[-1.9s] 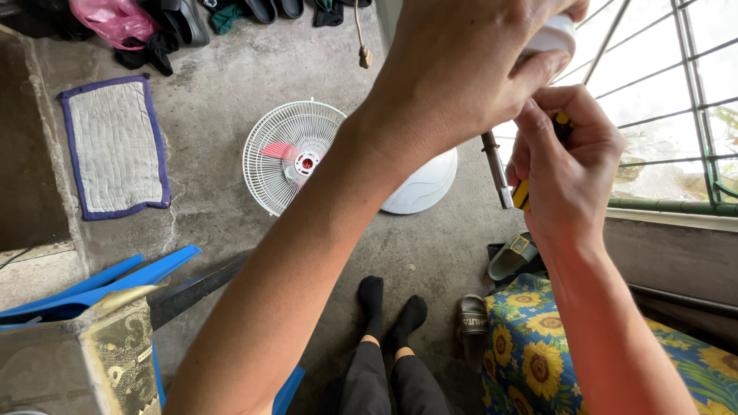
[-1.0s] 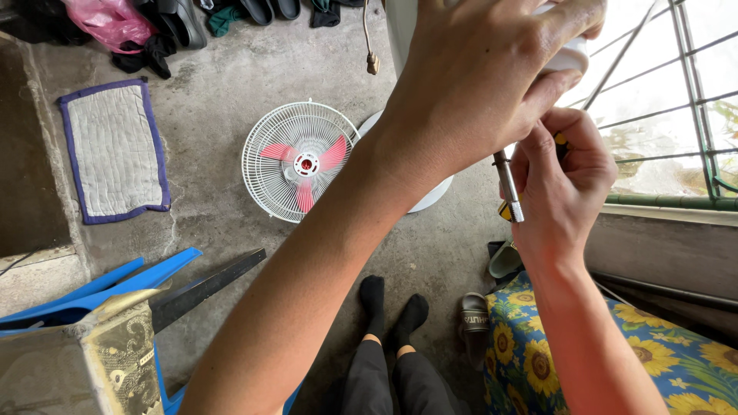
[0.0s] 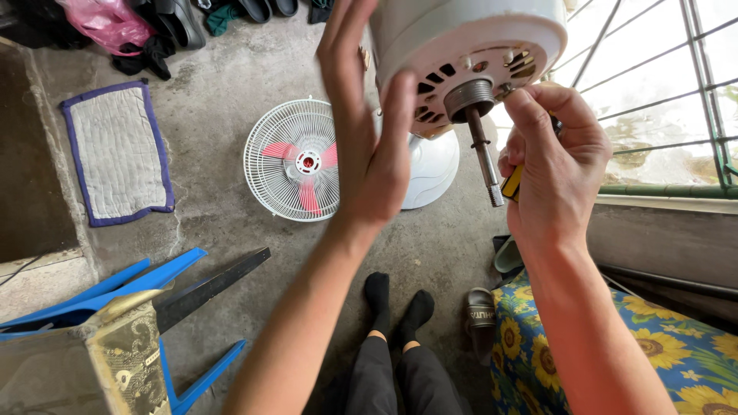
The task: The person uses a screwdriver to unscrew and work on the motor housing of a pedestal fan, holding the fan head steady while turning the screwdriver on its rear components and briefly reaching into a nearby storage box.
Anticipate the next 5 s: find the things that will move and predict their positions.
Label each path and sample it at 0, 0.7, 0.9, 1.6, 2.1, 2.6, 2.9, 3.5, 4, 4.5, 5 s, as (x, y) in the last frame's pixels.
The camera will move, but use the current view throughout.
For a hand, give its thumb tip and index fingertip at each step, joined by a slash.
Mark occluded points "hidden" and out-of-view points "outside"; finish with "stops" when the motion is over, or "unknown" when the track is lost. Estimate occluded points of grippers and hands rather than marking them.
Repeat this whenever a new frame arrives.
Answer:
yellow and black screwdriver: (551, 129) (558, 119) (561, 117) (578, 127) (601, 132) (562, 230) (559, 233) (559, 227) (546, 231) stops
small metal screw: (505, 90) (500, 91) (497, 91) (506, 93) (509, 96) (509, 96) (509, 96) (503, 97) (492, 99) (497, 103) (496, 92)
left hand: (395, 94)/(376, 47) (486, 126)/(495, 112) (486, 117)/(497, 109) (497, 113)/(506, 105) (505, 114)/(511, 110) (502, 118)/(508, 109) (499, 119)/(508, 109) (497, 118)/(509, 105) (497, 131)/(496, 109) (497, 122)/(499, 110) (498, 116)/(498, 99)
right hand: (519, 96)/(520, 102) (514, 98)/(520, 102) (508, 101)/(518, 103) (519, 102)/(531, 100) (574, 144)/(618, 82) (547, 240)/(557, 182) (551, 245)/(549, 181) (548, 238)/(547, 175) (525, 242)/(530, 178) (526, 252)/(536, 196) (529, 248)/(542, 191)

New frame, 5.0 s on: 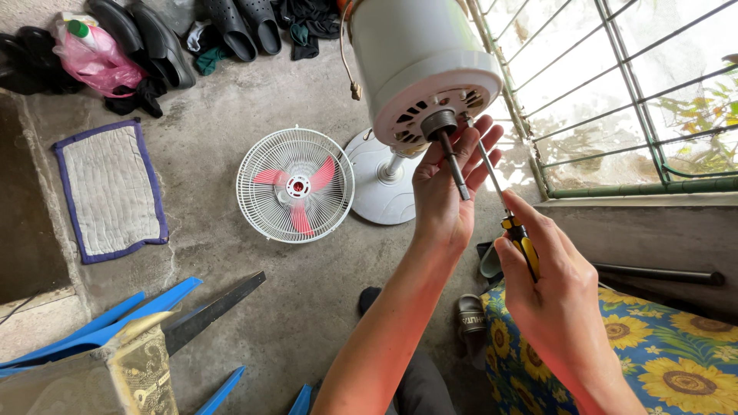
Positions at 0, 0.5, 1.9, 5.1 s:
yellow and black screwdriver: (512, 225) (506, 228) (530, 226) hidden
left hand: (469, 136)/(468, 122) (462, 140)/(460, 124) (463, 125)/(464, 116) (404, 68)/(390, 64)
right hand: (504, 243)/(509, 194) (502, 246)/(503, 195) (528, 250)/(526, 200) unknown

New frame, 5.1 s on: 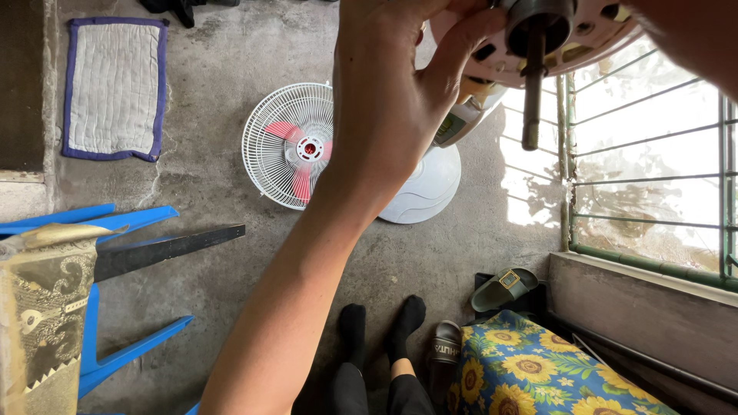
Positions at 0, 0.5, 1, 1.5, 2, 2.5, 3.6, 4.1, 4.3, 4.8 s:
yellow and black screwdriver: hidden hidden hidden hidden outside (540, 229) (443, 228) (443, 228) (444, 228) (437, 229)
small metal screw: (496, 5) (491, 20) (480, 41) (466, 59) (451, 88) hidden (464, 97) (468, 104) stops
left hand: (503, 18)/(488, 2) (488, 29)/(467, 25) (485, 56)/(470, 54) (470, 79)/(455, 78) (443, 99)/(444, 95) (446, 110)/(455, 115) (451, 107)/(459, 111) (455, 127)/(458, 129) (457, 129)/(462, 135) (459, 129)/(465, 122)

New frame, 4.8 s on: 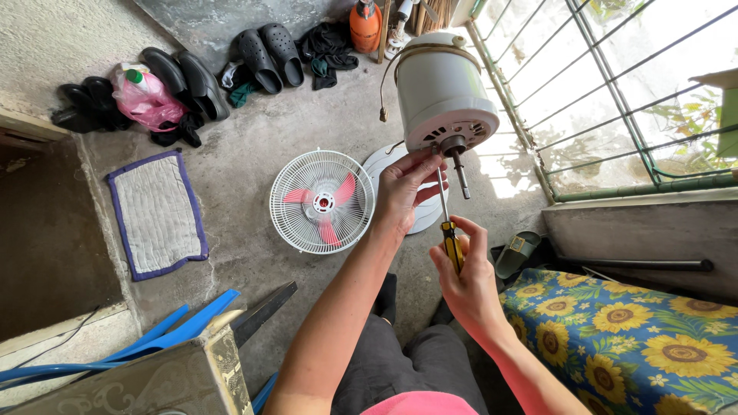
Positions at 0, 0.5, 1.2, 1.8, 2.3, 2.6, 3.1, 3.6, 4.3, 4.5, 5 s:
yellow and black screwdriver: (449, 228) (449, 224) (451, 221) (456, 219) stops
right hand: (437, 246)/(454, 216) (443, 240)/(448, 212) (448, 238)/(450, 212) (463, 235)/(456, 213) (466, 233)/(455, 209) (450, 235)/(458, 205) (447, 236)/(457, 202) (448, 235)/(451, 203) (460, 228)/(455, 203) (454, 232)/(455, 202) (447, 235)/(460, 201)

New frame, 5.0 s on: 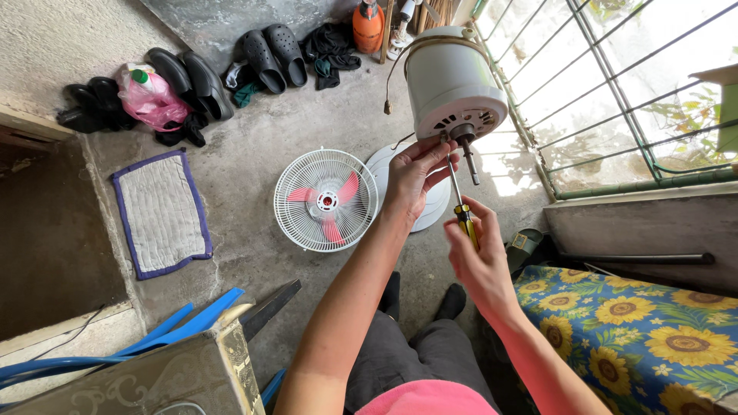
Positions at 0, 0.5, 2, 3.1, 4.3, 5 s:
yellow and black screwdriver: (462, 211) (459, 211) (459, 204) (458, 201) stops
small metal screw: (445, 137) (444, 137) (441, 133) (439, 133) (433, 128) (435, 129)
right hand: (454, 228)/(466, 195) (461, 228)/(459, 202) (467, 219)/(459, 203) (468, 212)/(449, 204) (462, 212)/(457, 201) (468, 206)/(452, 196)

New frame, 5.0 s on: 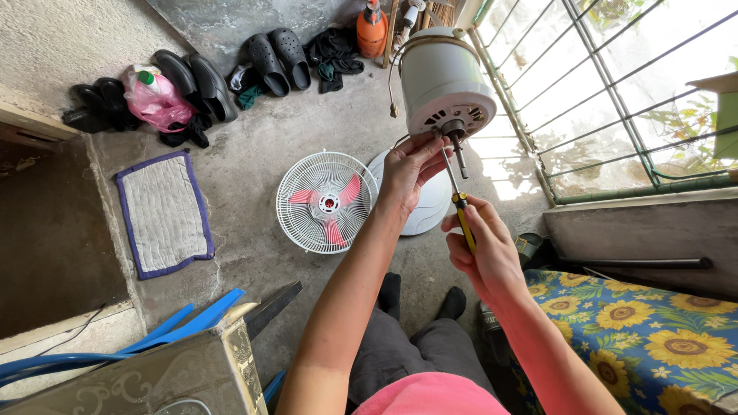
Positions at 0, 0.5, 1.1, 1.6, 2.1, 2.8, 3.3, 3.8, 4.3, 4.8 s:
right hand: (471, 208)/(455, 198) (469, 212)/(461, 196) (460, 215)/(460, 199) (455, 220)/(472, 185) (472, 207)/(458, 196) (473, 209)/(459, 196) (467, 213)/(463, 198) (457, 220)/(472, 191) (467, 216)/(464, 201) (466, 217)/(465, 201)

